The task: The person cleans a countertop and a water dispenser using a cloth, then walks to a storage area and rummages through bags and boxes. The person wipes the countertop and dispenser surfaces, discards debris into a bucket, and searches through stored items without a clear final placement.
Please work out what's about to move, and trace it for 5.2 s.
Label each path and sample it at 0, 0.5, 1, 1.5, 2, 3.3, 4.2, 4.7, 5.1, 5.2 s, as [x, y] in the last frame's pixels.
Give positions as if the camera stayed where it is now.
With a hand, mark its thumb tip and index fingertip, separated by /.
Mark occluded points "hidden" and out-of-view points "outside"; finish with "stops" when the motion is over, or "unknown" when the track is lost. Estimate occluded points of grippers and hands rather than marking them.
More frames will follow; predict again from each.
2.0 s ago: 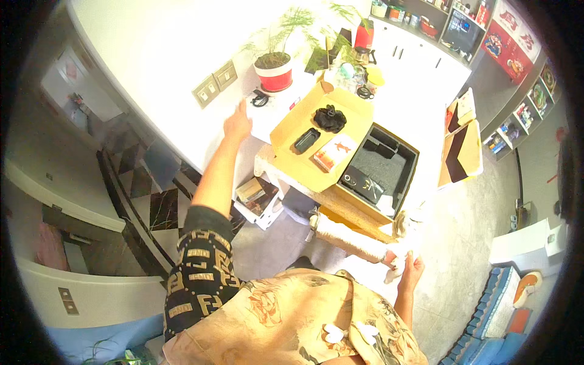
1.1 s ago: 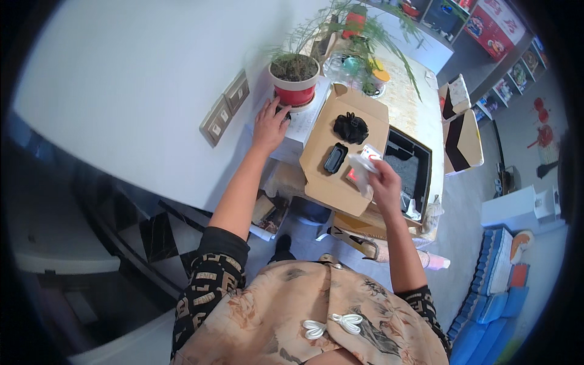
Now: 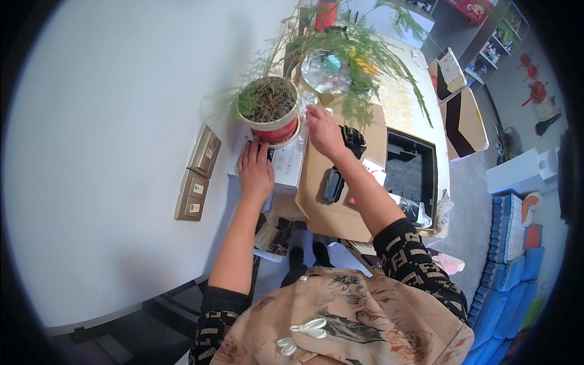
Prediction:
crumpled white wipe: [308, 104] [308, 104] [309, 104] [299, 160] [294, 163] [239, 149] [246, 155] [293, 151] [292, 172] [288, 181]
coiled black cable: [268, 153] [268, 153] [268, 153] [268, 153] [259, 150] [242, 234] [233, 228] [236, 195] [259, 164] [260, 163]
left hand: [267, 162]/[265, 142] [265, 163]/[265, 143] [268, 162]/[265, 142] [260, 164]/[246, 146] [257, 153]/[254, 139] [255, 228]/[255, 224] [249, 218]/[247, 213] [245, 178]/[243, 172] [253, 158]/[256, 144] [253, 160]/[257, 145]
right hand: [312, 123]/[310, 116] [283, 98]/[278, 96] [311, 127]/[304, 118] [320, 174]/[307, 163] [314, 177]/[300, 166] [246, 166]/[241, 151] [252, 170]/[246, 158] [302, 168]/[290, 158] [304, 183]/[291, 177] [308, 190]/[292, 184]

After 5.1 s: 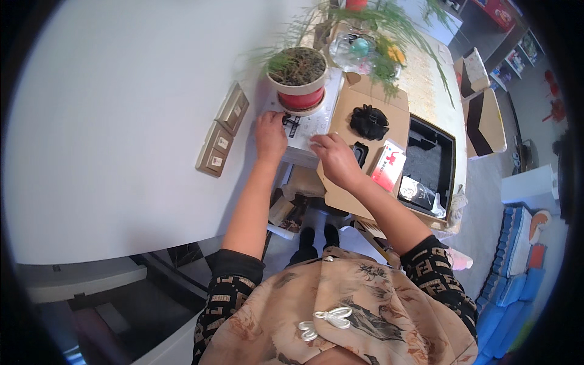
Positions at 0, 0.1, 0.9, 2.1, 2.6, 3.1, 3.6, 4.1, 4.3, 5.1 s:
crumpled white wipe: [316, 142] [311, 150] [237, 99] [255, 183] [317, 128] [303, 119] [300, 124] [310, 124] stops
coiled black cable: [287, 120] [289, 120] [274, 127] stops
dry fern sprig: hidden hidden hidden [256, 60] [256, 60] [258, 62] [258, 83] [261, 88] [269, 80] [284, 76]
left hand: [277, 126]/[282, 113] [278, 129]/[283, 114] [267, 167]/[262, 155] [253, 193]/[250, 184] [265, 168]/[267, 160] [281, 74]/[272, 64] [278, 79]/[273, 76] [277, 79]/[275, 76] [280, 79]/[277, 77] [284, 78]/[283, 75]
right hand: [327, 154]/[314, 146] [330, 160]/[314, 153] [250, 113]/[236, 101] [279, 196]/[260, 189] [328, 140]/[317, 128] [316, 135]/[310, 123] [306, 118]/[302, 111] [298, 86]/[297, 83] [299, 81]/[299, 79] [293, 90]/[287, 83]

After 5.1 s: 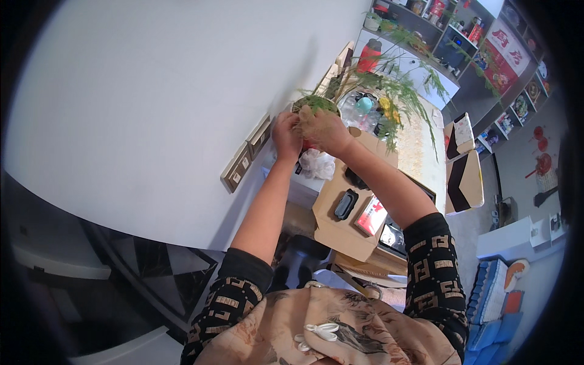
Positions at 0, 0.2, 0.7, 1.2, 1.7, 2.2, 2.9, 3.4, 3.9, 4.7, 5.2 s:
dry fern sprig: [306, 119] [302, 120] [292, 116] [293, 113] [297, 107] [294, 121] [293, 174] [258, 276] outside outside outside
left hand: [302, 121]/[301, 117] [304, 122]/[302, 118] [304, 120]/[303, 120] [306, 121]/[303, 118] [305, 118]/[306, 118] [301, 122]/[298, 111] [283, 166]/[304, 165] [264, 276]/[279, 266] outside/[240, 355] outside outside
right hand: [308, 133]/[305, 126] [307, 131]/[307, 126] [309, 127]/[313, 124] [307, 128]/[310, 125] [309, 119]/[311, 116] [313, 140]/[315, 137] [302, 198]/[300, 190] [288, 289]/[280, 284] outside outside outside

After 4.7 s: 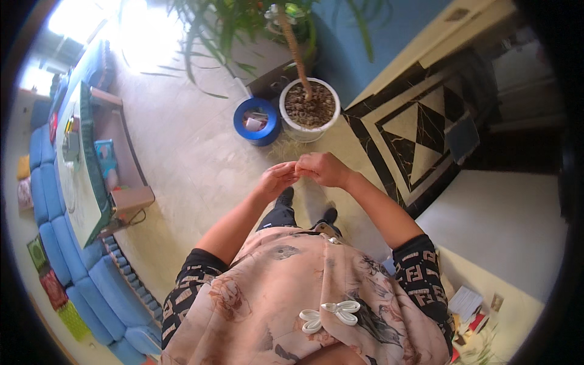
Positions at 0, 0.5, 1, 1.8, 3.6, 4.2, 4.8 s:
dry fern sprig: [290, 151] [248, 114] [244, 116] hidden [242, 120] stops
square white paper: [254, 123] [254, 123] [254, 123] [273, 125] [251, 122] [259, 119] [257, 115]
left hand: [289, 165]/[297, 164] [275, 201]/[276, 203] [304, 220]/[297, 217] [301, 199]/[298, 197] [309, 207]/[309, 208] [309, 208]/[309, 209] [268, 167]/[269, 166]
right hand: [301, 174]/[302, 171] [263, 134]/[265, 136] [260, 117]/[261, 120] [270, 122]/[274, 120] [267, 132]/[256, 129] [256, 130]/[257, 129] [263, 116]/[265, 115]

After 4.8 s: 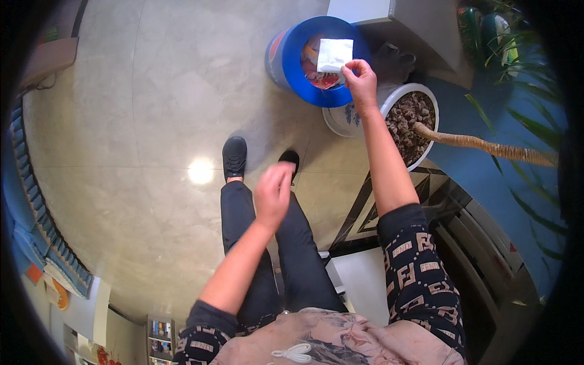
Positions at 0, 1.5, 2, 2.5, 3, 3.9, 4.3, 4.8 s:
square white paper: [335, 56] [334, 47] [338, 31] [348, 53] [318, 66] [331, 64] stops
left hand: [290, 174]/[291, 170] [328, 79]/[332, 86] [281, 211]/[285, 209] [292, 208]/[294, 207] [295, 208]/[296, 206] [274, 216]/[275, 213] [199, 242]/[196, 237] [162, 183]/[163, 177]
right hand: [342, 68]/[345, 67] [374, 97]/[365, 103] [326, 43]/[339, 36] [351, 52]/[354, 50] [317, 61]/[325, 61] [355, 126]/[349, 102] [421, 259]/[429, 247] [359, 304]/[363, 299]

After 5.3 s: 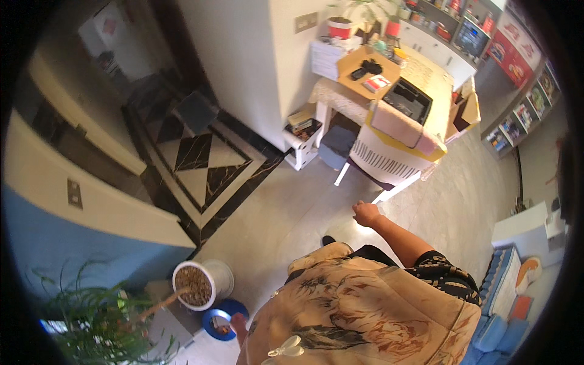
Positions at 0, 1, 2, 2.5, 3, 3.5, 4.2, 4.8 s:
crumpled white wipe: [343, 43] [343, 43] [305, 64] [314, 71] [325, 69] [321, 64] hidden hidden
left hand: [240, 312]/[241, 311] [253, 215]/[251, 217] [285, 77]/[294, 80] [309, 77]/[321, 77] [317, 67]/[330, 69] [317, 60]/[324, 62] [343, 32]/[344, 30] [350, 27]/[351, 26]
right hand: [354, 217]/[356, 211] [340, 57]/[340, 52] [311, 69]/[312, 67] [311, 72]/[315, 76] [326, 76]/[327, 68] [344, 53]/[343, 48] [350, 23]/[352, 23] [351, 29]/[353, 28]

